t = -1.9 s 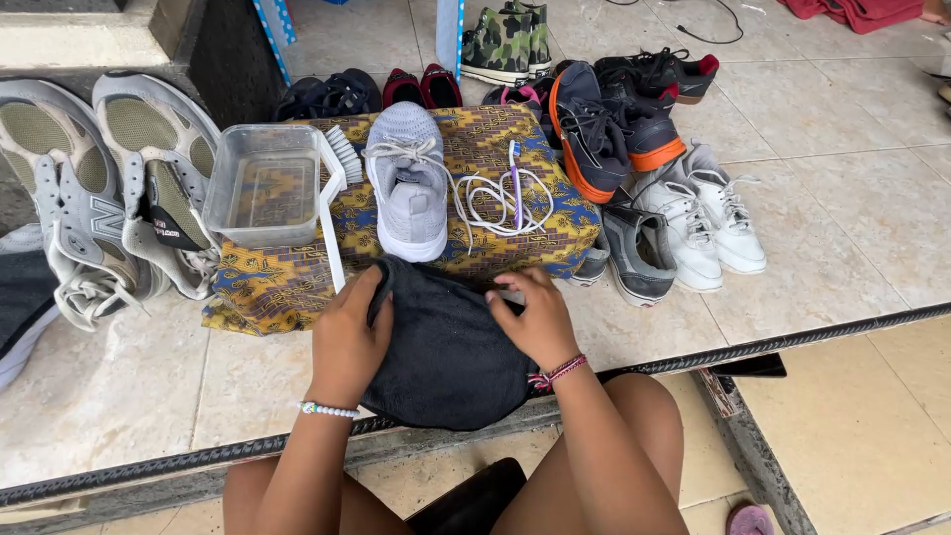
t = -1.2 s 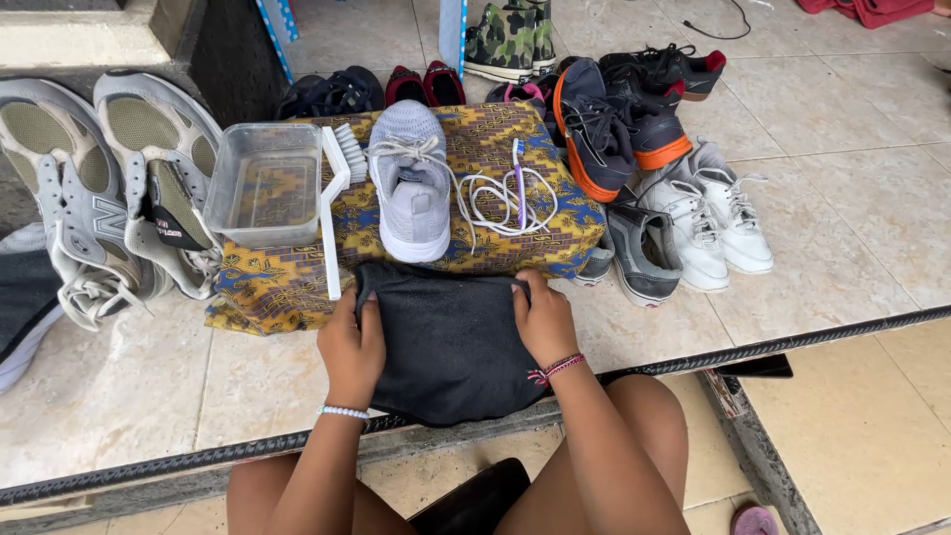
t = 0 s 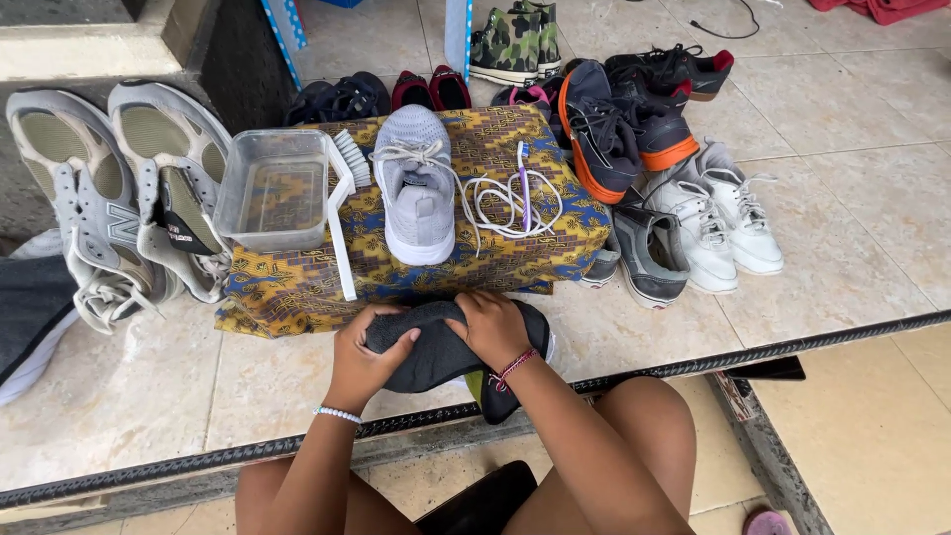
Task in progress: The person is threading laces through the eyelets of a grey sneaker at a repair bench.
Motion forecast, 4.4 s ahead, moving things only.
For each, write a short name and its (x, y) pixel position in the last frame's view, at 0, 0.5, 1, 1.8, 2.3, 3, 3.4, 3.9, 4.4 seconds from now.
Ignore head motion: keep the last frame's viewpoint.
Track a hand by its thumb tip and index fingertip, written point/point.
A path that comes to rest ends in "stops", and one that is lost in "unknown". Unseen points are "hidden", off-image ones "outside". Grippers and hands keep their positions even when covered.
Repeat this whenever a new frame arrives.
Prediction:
dark grey cloth: (444, 349) (444, 352) (443, 355) (441, 359) (435, 344) (433, 341) (420, 343) (437, 337) (438, 333)
grey knit sneaker with open eyelets: (461, 366) (460, 369) hidden hidden (448, 362) (451, 360) (460, 346) (455, 358) (453, 355)
left hand: (418, 334)/(404, 313) (423, 350)/(396, 317) (415, 379)/(387, 320) (426, 362)/(407, 299) (387, 318)/(389, 316) (365, 317)/(376, 318) (362, 318)/(377, 320) (352, 317)/(371, 319) (394, 322)/(386, 311)
right hand: (444, 318)/(456, 301) (445, 320)/(456, 305) (462, 396)/(463, 305) (426, 393)/(433, 308) (433, 340)/(431, 301) (440, 335)/(448, 303) (399, 332)/(416, 310) (473, 320)/(458, 303) (462, 322)/(448, 299)

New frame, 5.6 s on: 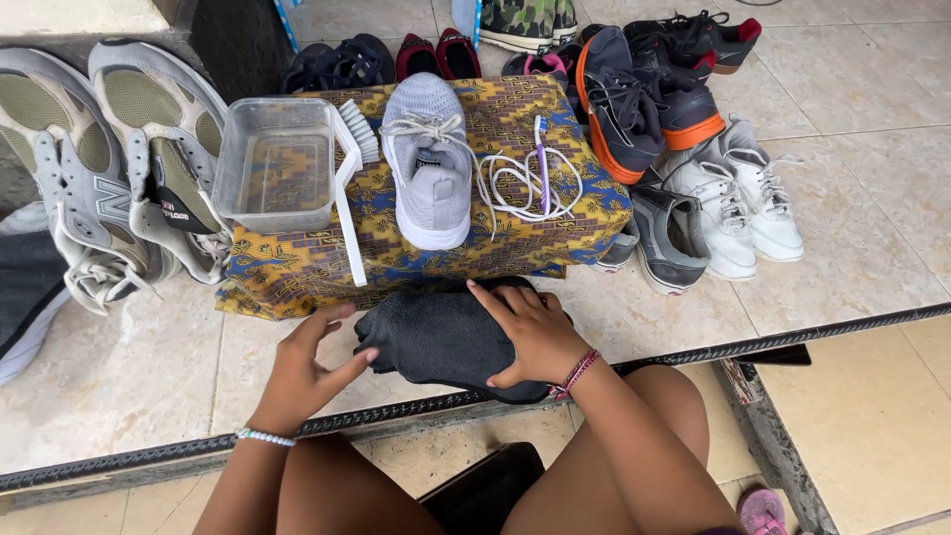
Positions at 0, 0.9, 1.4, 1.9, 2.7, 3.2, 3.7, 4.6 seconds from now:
dark grey cloth: (450, 339) (446, 340) (453, 337) (453, 332) (445, 332) (459, 306) (464, 318) (497, 217)
grey knit sneaker with open eyelets: hidden hidden hidden (459, 356) (457, 337) (456, 325) stops
left hand: (374, 355)/(355, 310) (383, 322)/(374, 288) (434, 357)/(400, 290) (433, 342)/(393, 296) (402, 312)/(383, 288) (425, 278)/(421, 262) (473, 323)/(472, 260) (493, 241)/(485, 203)
right hand: (491, 386)/(475, 287) (487, 387)/(472, 290) (468, 377)/(469, 296) (480, 318)/(465, 295) (473, 368)/(469, 289) (487, 287)/(472, 266) (493, 283)/(463, 262) (553, 170)/(538, 161)

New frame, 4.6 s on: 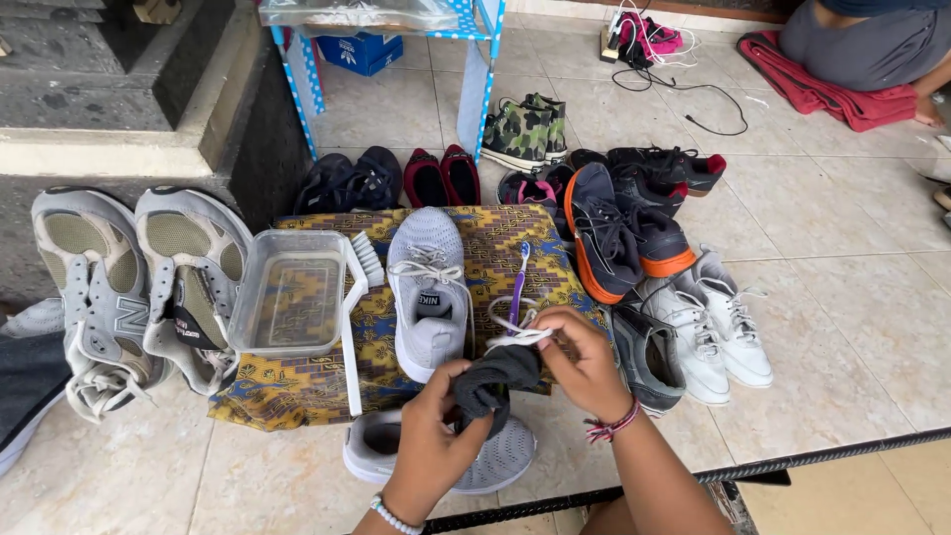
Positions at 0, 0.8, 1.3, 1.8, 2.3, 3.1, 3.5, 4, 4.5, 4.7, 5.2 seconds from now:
dark grey cloth: (492, 382) (510, 293) (504, 353) stops
white shoelace: (519, 327) (538, 388) (555, 432) (512, 431) (500, 376) (509, 454) (511, 472) (487, 484) (482, 487) stops
left hand: (487, 409)/(481, 371) (511, 336)/(527, 288) (519, 399)/(524, 376) (489, 416)/(492, 408) (440, 372)/(443, 373) (445, 446)/(447, 414) (460, 464)/(465, 465) (468, 465)/(465, 457) (461, 460)/(467, 451) stops
right hand: (543, 338)/(529, 330) (534, 358)/(518, 346) (549, 387)/(535, 368) (520, 407)/(504, 402) (520, 364)/(505, 354) (554, 388)/(532, 390) (513, 436)/(495, 449) (494, 473)/(483, 473) (482, 464)/(487, 486) (478, 459)/(492, 487) (477, 462)/(482, 481)

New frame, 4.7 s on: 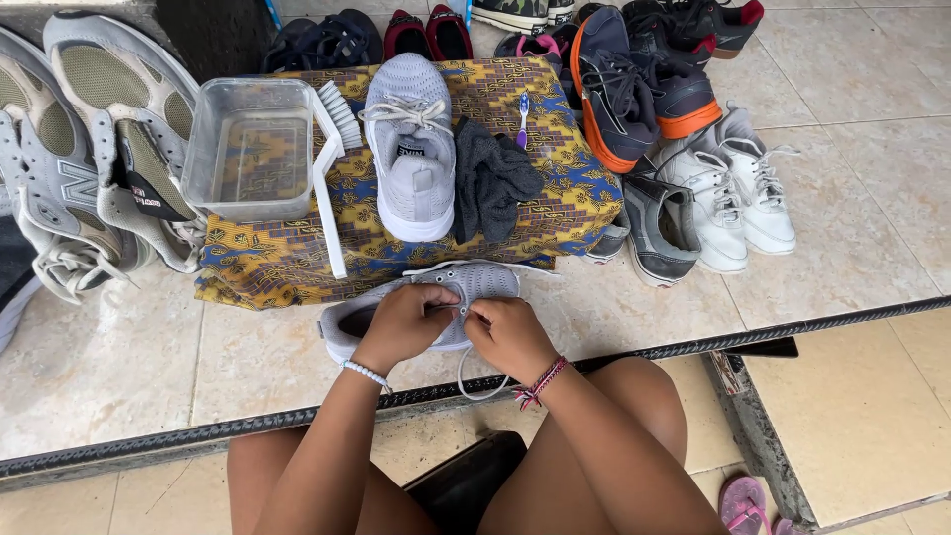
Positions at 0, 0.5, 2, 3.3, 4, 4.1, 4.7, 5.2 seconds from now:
grey knit sneaker with open eyelets: (422, 309) (421, 309) (428, 318) (415, 324) (414, 328) (413, 331) (416, 336) (421, 333)
white shoelace: (477, 342) (473, 341) (476, 356) (475, 359) (474, 360) (475, 362) (482, 365) (484, 362)
left hand: (452, 311)/(460, 304) (448, 308)/(457, 301) (447, 312)/(455, 310) (453, 314)/(450, 320) (446, 313)/(456, 309) (448, 315)/(454, 308) (461, 316)/(443, 304) (460, 336)/(449, 312)
right hand: (472, 310)/(487, 335) (470, 311)/(475, 329) (469, 324)/(483, 329) (474, 330)/(457, 316) (463, 327)/(460, 321) (463, 327)/(460, 320) (460, 316)/(460, 319) (475, 324)/(464, 313)

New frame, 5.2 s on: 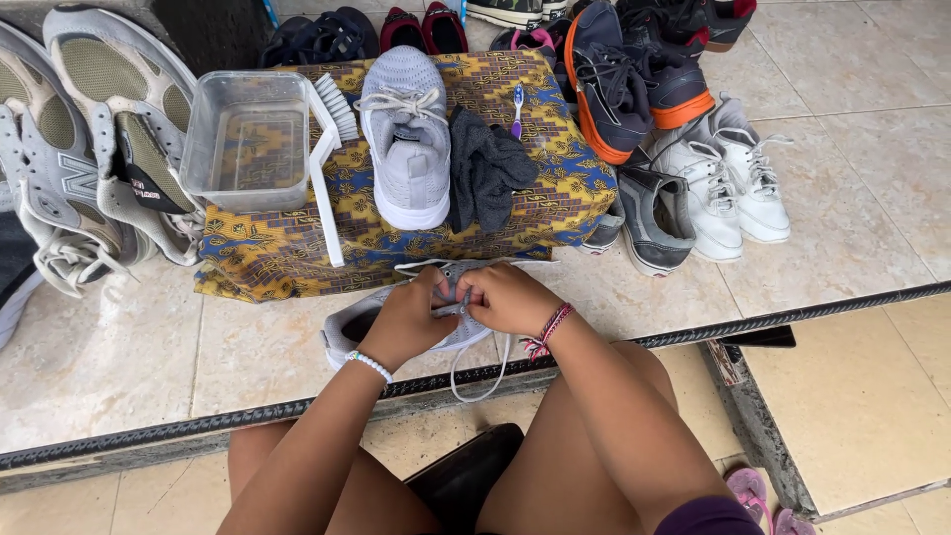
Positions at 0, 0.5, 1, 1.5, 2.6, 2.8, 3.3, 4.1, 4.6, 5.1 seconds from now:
white shoelace: (481, 348) (480, 345) (483, 341) (483, 337) (476, 333) (477, 329) (481, 337) (485, 311) (464, 284) (477, 300)
left hand: (457, 322)/(446, 298) (446, 317)/(437, 308) (469, 321)/(457, 304) (464, 316)/(465, 307) (455, 316)/(462, 305) (455, 318)/(464, 306) (452, 324)/(463, 314) (450, 318)/(460, 313) (448, 314)/(458, 308) (445, 313)/(463, 303)
right hand: (472, 310)/(462, 300) (464, 294)/(459, 299) (481, 304)/(478, 293) (481, 292)/(479, 296) (463, 274)/(455, 263) (473, 292)/(458, 285) (458, 292)/(457, 292) (479, 311)/(496, 304) (467, 282)/(481, 319) (484, 318)/(495, 305)

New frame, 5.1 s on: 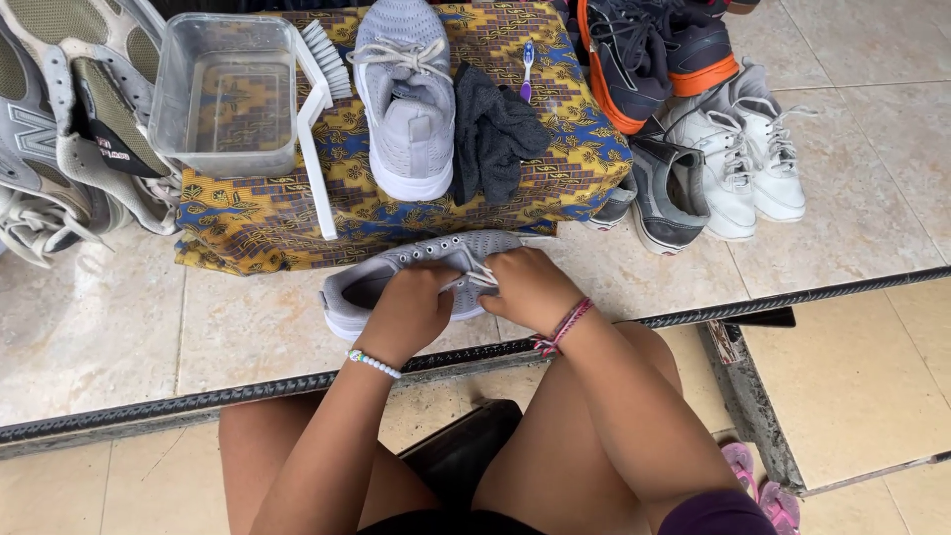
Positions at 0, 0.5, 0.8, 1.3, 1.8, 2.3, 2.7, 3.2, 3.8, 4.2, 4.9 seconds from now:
grey knit sneaker with open eyelets: (419, 285) (412, 277) (413, 283) (413, 278) (413, 279) (414, 284) (397, 280) (398, 283) (403, 283) stops
white shoelace: (480, 276) (472, 270) (470, 268) (467, 258) (469, 253) (480, 253) (472, 253) (473, 250) (475, 267) (473, 254) (534, 256)
left hand: (446, 291)/(465, 280) (442, 288)/(461, 273) (446, 288)/(461, 275) (451, 290)/(463, 276) (449, 288)/(454, 275) (459, 289)/(442, 284) (443, 281)/(427, 281) (443, 285)/(425, 279) (448, 293)/(445, 285) (443, 294)/(444, 283) (449, 287)/(449, 271)
right hand: (487, 296)/(499, 282) (487, 280)/(488, 273) (478, 281)/(495, 281) (481, 261)/(511, 284) (486, 250)/(501, 267) (511, 234)/(512, 241) (501, 281)/(503, 279) (517, 227)/(520, 242) (497, 245)/(485, 225) (508, 209)/(494, 203) (604, 238)/(592, 231)

